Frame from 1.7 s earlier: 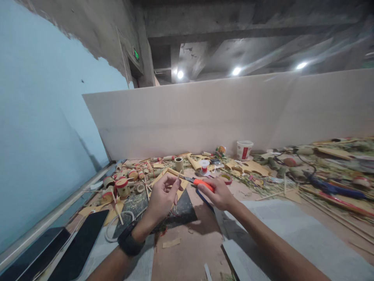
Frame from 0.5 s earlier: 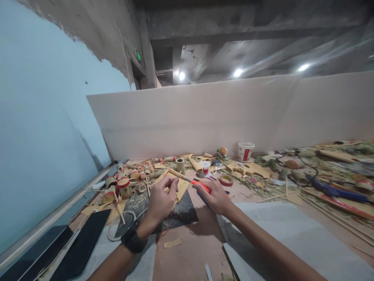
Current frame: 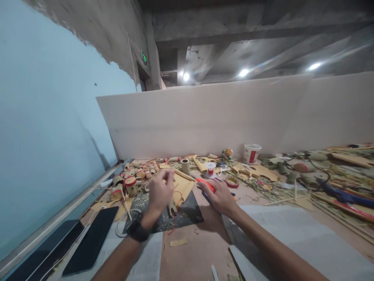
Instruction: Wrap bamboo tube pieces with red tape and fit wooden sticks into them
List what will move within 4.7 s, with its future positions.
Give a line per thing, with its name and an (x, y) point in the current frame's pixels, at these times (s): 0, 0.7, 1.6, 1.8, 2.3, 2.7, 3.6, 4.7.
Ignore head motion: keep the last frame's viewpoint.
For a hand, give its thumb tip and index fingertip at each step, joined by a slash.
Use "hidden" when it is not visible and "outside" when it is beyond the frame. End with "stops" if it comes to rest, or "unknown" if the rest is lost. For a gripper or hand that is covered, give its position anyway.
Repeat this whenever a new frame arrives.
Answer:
red utility knife: (205, 183) (198, 204) (198, 204) (198, 204) (198, 204) (200, 203) (203, 206) (203, 206)
blue-handled cutting pliers: hidden hidden (201, 182) (201, 182) (201, 182) (201, 182) (207, 189) (198, 175)
thin wooden stick: (172, 176) (194, 187) (195, 190) (195, 191) (190, 200) (178, 198) (178, 183) (178, 176)
left hand: (173, 171)/(174, 177) (192, 190)/(193, 191) (196, 191)/(197, 196) (198, 191)/(199, 198) (191, 178)/(192, 180) (186, 174)/(184, 176) (182, 181)/(183, 185) (183, 176)/(185, 180)
right hand: (201, 183)/(209, 196) (202, 185)/(200, 195) (201, 184)/(201, 198) (203, 184)/(203, 198) (193, 193)/(192, 196) (197, 199)/(199, 205) (208, 195)/(214, 190) (202, 184)/(199, 188)

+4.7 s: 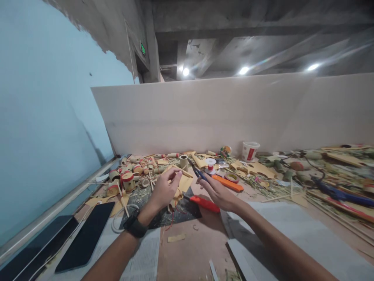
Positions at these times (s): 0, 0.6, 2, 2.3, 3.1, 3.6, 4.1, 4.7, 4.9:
blue-handled cutting pliers: (198, 172) (196, 180) (195, 180) (195, 182) (199, 182) (199, 183) (199, 183) (200, 186) (200, 187)
thin wooden stick: (177, 172) (175, 171) (177, 174) (179, 173) (180, 175) (179, 175) (179, 176) (179, 187) (179, 187)
left hand: (182, 172)/(184, 176) (180, 172)/(180, 175) (183, 174)/(183, 176) (184, 174)/(185, 177) (184, 176)/(184, 179) (184, 176)/(184, 179) (184, 176)/(184, 182) (181, 180)/(176, 191) (180, 181)/(176, 192)
right hand: (201, 180)/(197, 184) (196, 185)/(196, 190) (198, 187)/(194, 195) (197, 188)/(194, 196) (197, 187)/(198, 187) (196, 186)/(197, 191) (196, 186)/(201, 195) (198, 186)/(210, 203) (199, 187)/(213, 203)

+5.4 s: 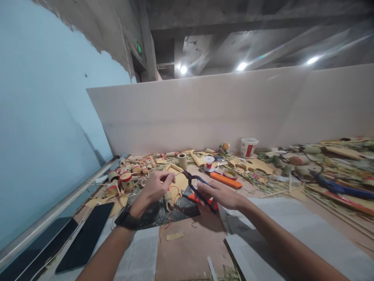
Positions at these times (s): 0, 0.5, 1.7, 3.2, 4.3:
red utility knife: (200, 201) (200, 201) (200, 201) (200, 201) (231, 230)
blue-handled cutting pliers: (196, 183) (195, 183) (206, 185) (205, 183) (209, 186)
thin wooden stick: (174, 176) (176, 176) (173, 182) (178, 184) (201, 219)
left hand: (176, 173)/(174, 184) (179, 175)/(180, 180) (189, 187)/(194, 191) (183, 172)/(182, 182) (201, 220)/(201, 224)
right hand: (198, 181)/(202, 199) (196, 185)/(203, 200) (207, 177)/(204, 178) (207, 188)/(212, 182) (229, 232)/(218, 213)

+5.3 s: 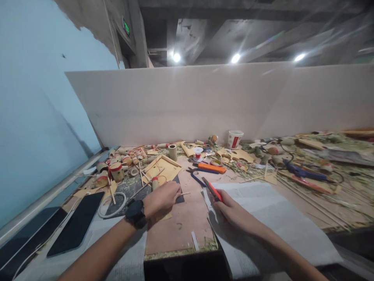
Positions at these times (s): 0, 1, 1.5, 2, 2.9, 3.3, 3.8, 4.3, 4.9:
red utility knife: (214, 192) (207, 195) (206, 203) (192, 205) (187, 200) (188, 199) (188, 199) (187, 196) (188, 199)
right hand: (215, 201)/(209, 196) (209, 200)/(203, 196) (206, 206)/(208, 211) (195, 221)/(190, 204) (195, 224)/(190, 199) (197, 226)/(191, 200) (199, 222)/(189, 198) (200, 223)/(188, 201) (201, 224)/(189, 202)

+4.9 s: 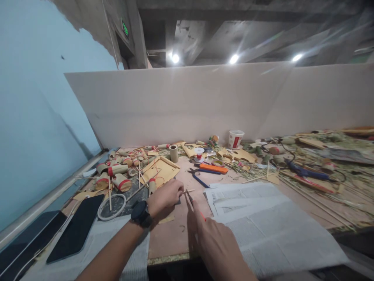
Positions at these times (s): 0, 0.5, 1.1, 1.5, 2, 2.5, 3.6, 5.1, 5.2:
right hand: (205, 227)/(192, 205) (205, 225)/(192, 202) (206, 225)/(193, 199) (206, 226)/(193, 199) (205, 224)/(193, 197) (207, 227)/(194, 197) (205, 226)/(192, 198) (203, 221)/(191, 197) (202, 217)/(190, 194)

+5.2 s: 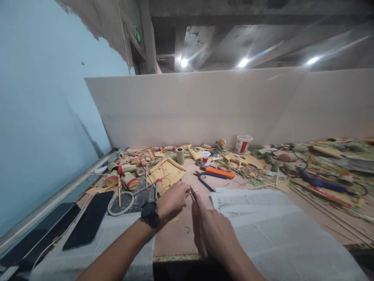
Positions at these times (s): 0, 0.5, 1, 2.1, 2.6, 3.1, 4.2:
red utility knife: (195, 197) (196, 199) (196, 200) (162, 212) (169, 209) (177, 207) (200, 215)
thin wooden stick: (192, 193) (193, 193) (193, 190) (160, 193) (159, 192) (170, 189) (192, 202)
left hand: (188, 193)/(187, 200) (188, 193)/(187, 198) (187, 191)/(186, 197) (155, 192)/(153, 198) (154, 193)/(155, 198) (164, 190)/(165, 196) (189, 203)/(188, 207)
right hand: (207, 219)/(196, 195) (212, 224)/(198, 196) (213, 225)/(198, 200) (166, 232)/(161, 203) unknown

